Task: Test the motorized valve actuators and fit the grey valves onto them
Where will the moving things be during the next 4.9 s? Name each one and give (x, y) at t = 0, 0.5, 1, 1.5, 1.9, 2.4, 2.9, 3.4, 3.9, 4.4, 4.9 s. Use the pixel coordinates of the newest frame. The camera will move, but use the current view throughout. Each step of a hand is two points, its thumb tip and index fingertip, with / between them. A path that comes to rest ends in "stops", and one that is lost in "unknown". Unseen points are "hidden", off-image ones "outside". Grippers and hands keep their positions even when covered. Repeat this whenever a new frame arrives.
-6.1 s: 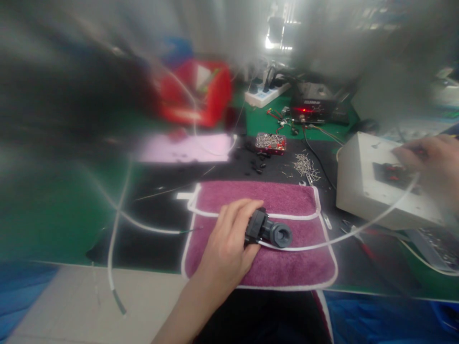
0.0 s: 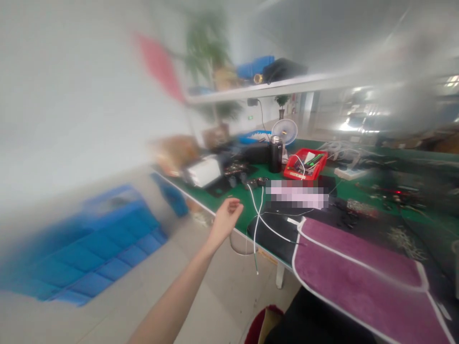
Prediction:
black valve actuator with white cable: (245, 179) (246, 170) outside outside hidden outside (423, 236) outside outside outside outside
left hand: (242, 202)/(240, 201) (249, 163)/(250, 171) outside unknown

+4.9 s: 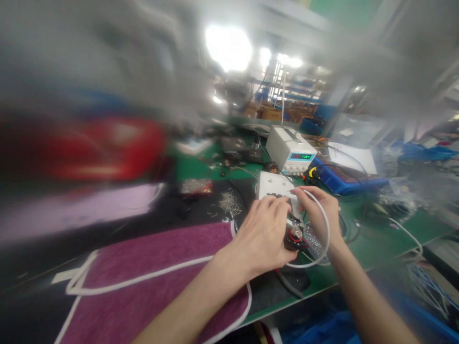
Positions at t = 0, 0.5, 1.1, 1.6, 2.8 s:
black valve actuator with white cable: (293, 234) (293, 236) (291, 236) (290, 235) (285, 230)
left hand: (292, 246)/(292, 213) (293, 241)/(291, 212) (290, 243)/(288, 212) (290, 242)/(287, 212) (284, 241)/(283, 208)
right hand: (297, 188)/(297, 190) (293, 192)/(295, 194) (289, 191)/(290, 192) (287, 192)/(288, 192) (283, 192)/(283, 193)

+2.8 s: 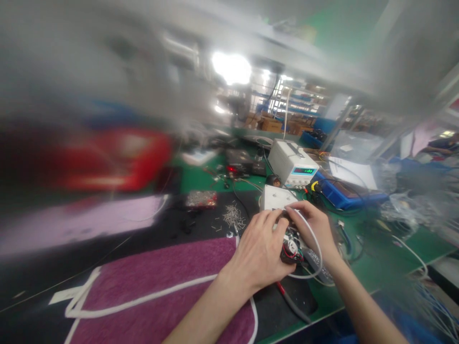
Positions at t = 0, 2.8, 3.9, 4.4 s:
black valve actuator with white cable: (290, 247) (179, 298) (169, 299) (204, 318)
left hand: (291, 260)/(290, 225) outside (150, 338)/(155, 280) (156, 309)/(198, 297)

